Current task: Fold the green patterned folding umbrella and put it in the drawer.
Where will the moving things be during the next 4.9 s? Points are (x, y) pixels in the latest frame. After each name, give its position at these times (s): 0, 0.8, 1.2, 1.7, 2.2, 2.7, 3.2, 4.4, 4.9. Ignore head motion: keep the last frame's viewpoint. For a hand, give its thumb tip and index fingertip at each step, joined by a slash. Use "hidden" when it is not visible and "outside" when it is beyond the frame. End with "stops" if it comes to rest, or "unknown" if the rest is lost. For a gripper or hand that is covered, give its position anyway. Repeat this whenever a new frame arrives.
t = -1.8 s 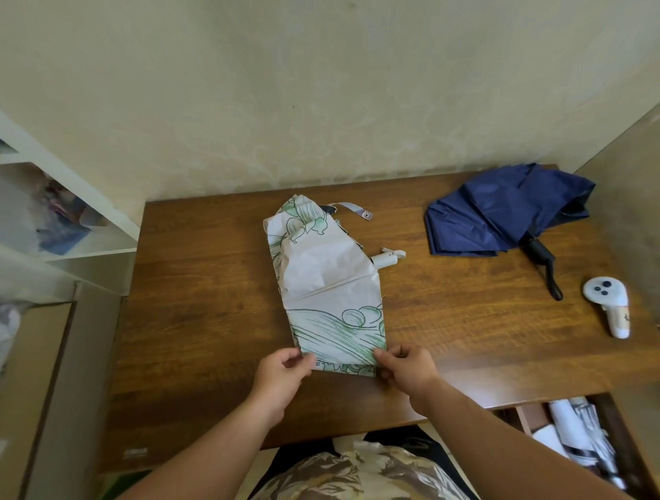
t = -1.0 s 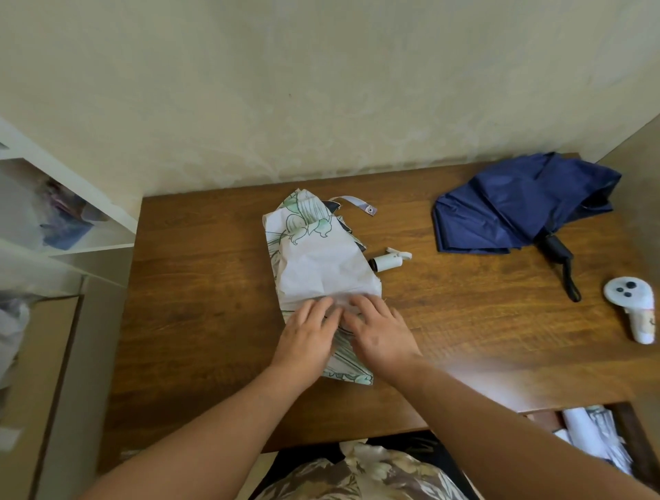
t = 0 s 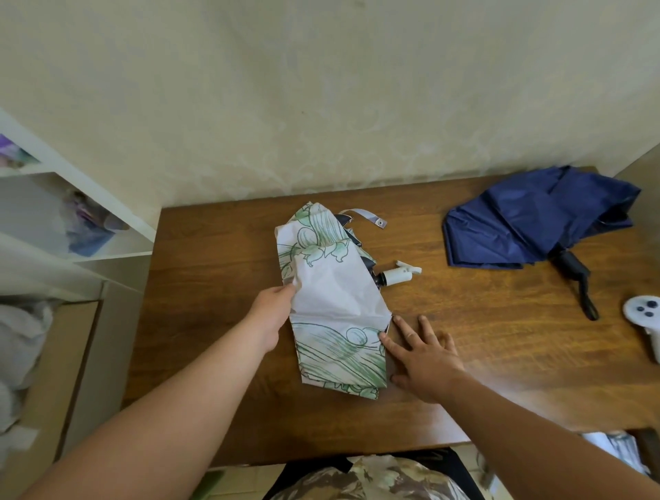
left hand: (294, 282)/(291, 286) (302, 317)/(300, 297) (285, 317)/(291, 313) (286, 275)/(294, 284) (302, 309)/(290, 272) (295, 296)/(295, 287) (296, 316)/(298, 295) (293, 323)/(289, 312) (298, 317)/(305, 320)
right hand: (391, 376)/(380, 330) (355, 303)/(354, 292) (375, 286)/(374, 293) (366, 311)/(374, 324) (369, 318)/(370, 306) (372, 315)/(372, 307) (367, 318)/(379, 289) (373, 321)/(377, 321) (373, 333)/(376, 332)

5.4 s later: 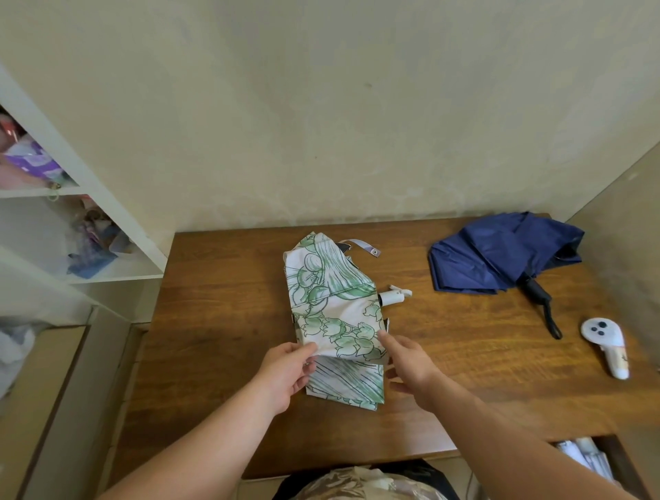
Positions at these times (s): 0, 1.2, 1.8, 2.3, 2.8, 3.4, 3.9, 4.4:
left hand: (315, 344)/(313, 349) (315, 379)/(306, 378) (326, 372)/(338, 351) (332, 386)/(347, 362) (328, 365)/(341, 342) (338, 377)/(348, 350) (310, 367)/(309, 373) (313, 276)/(305, 272)
right hand: (380, 332)/(378, 345) (370, 377)/(387, 384) (373, 384)/(373, 385) (351, 384)/(354, 331) (362, 383)/(374, 328) (359, 377)/(362, 343) (366, 387)/(370, 341) (367, 389)/(370, 342)

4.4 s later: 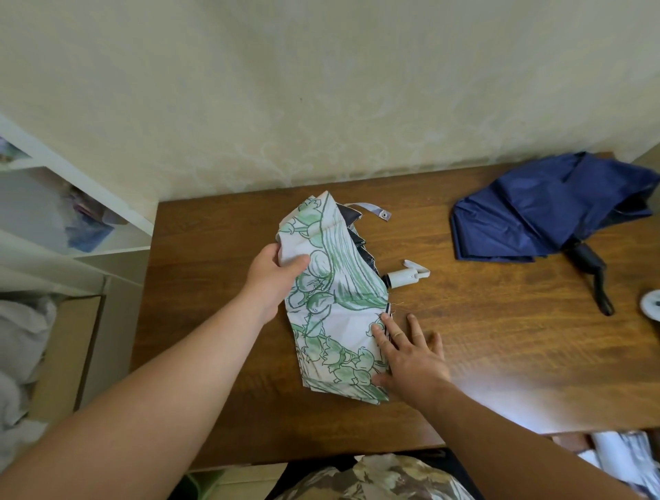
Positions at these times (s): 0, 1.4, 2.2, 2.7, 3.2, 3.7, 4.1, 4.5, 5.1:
green patterned white folding umbrella: (336, 298) (327, 313) (325, 315) (327, 319) (329, 319) (329, 316) (331, 316) (331, 313) (334, 307)
left hand: (304, 254)/(296, 248) (289, 317)/(289, 318) (301, 332)/(305, 333) (292, 296)/(299, 305) (307, 327)/(297, 296) (303, 331)/(300, 307) (294, 334)/(295, 326) (299, 342)/(302, 332) (301, 366)/(308, 366)
right hand: (372, 377)/(376, 324) (366, 297)/(377, 311) (370, 293)/(383, 304) (378, 293)/(387, 304) (377, 322)/(366, 286) (373, 327)/(377, 301) (385, 329)/(387, 331) (384, 351)/(375, 334) (392, 377)/(389, 377)

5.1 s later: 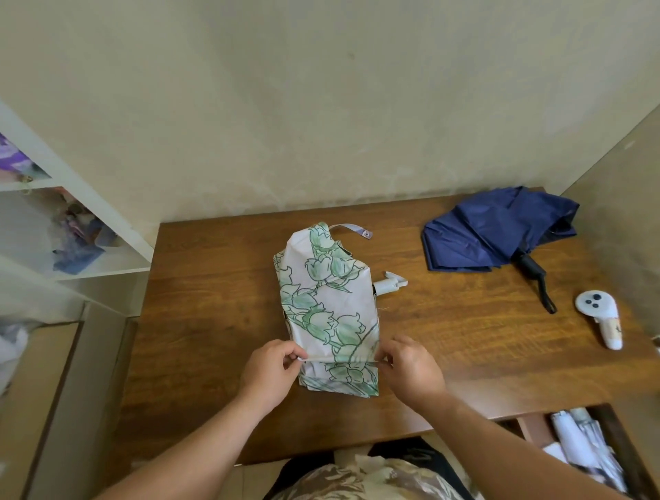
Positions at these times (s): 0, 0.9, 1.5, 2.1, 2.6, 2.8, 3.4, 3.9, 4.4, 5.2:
left hand: (301, 360)/(308, 359) (311, 360)/(331, 335) (314, 380)/(313, 347) (342, 353)/(349, 324) (339, 363)/(345, 335) (338, 366)/(343, 337) (338, 370)/(342, 337) (305, 364)/(309, 355) (294, 284)/(294, 291) (292, 320)/(285, 298)
right hand: (381, 366)/(378, 365) (377, 378)/(377, 381) (360, 376)/(356, 323) (362, 376)/(361, 322) (364, 377)/(363, 324) (365, 374)/(362, 322) (351, 360)/(350, 330) (356, 365)/(362, 319) (355, 369)/(360, 320) (341, 283)/(339, 272)

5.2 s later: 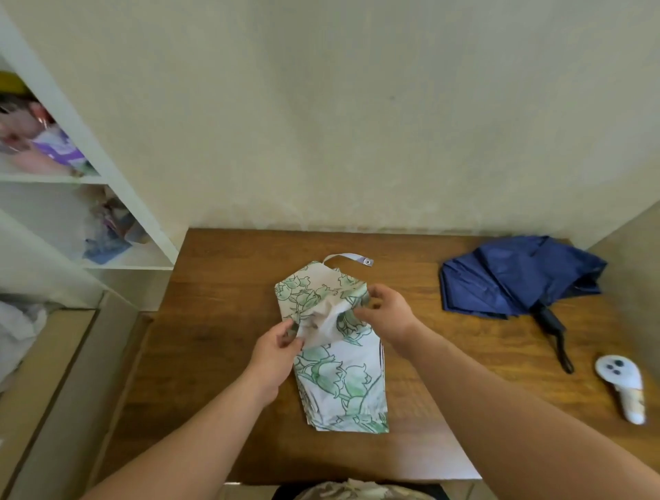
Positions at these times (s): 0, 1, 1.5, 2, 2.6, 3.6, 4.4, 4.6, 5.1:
left hand: (302, 342)/(298, 319) (302, 308)/(303, 288) (308, 316)/(304, 288) (305, 311)/(311, 298) (307, 313)/(311, 291) (303, 326)/(308, 300) (301, 320)/(303, 301) (298, 324)/(302, 304) (302, 327)/(305, 325)
right hand: (355, 313)/(354, 301) (367, 320)/(366, 310) (370, 326)/(372, 323) (367, 324)/(366, 317) (370, 321)/(373, 321) (369, 311)/(375, 311) (368, 313)/(373, 291) (365, 320)/(372, 295) (371, 325)/(374, 326)

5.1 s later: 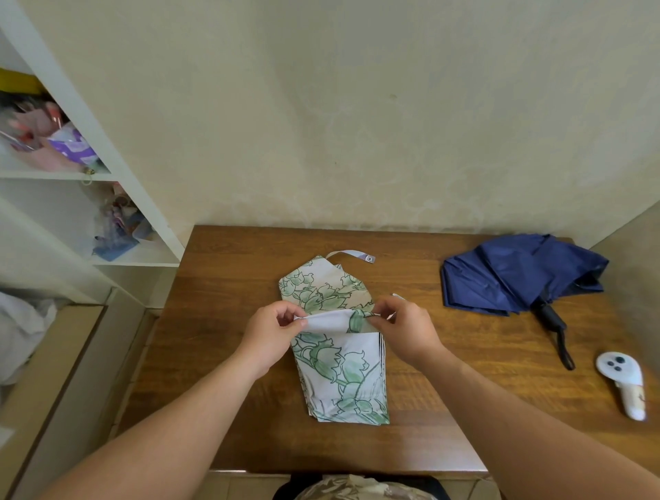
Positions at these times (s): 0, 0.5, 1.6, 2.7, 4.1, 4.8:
left hand: (305, 319)/(307, 317) (305, 342)/(307, 334) (309, 395)/(313, 392) (317, 404)/(329, 371) (291, 410)/(307, 397) (306, 296)/(297, 284)
right hand: (371, 317)/(375, 319) (369, 333)/(367, 324) (388, 396)/(376, 385) (367, 375)/(359, 370) (379, 394)/(371, 359) (380, 391)/(369, 360)

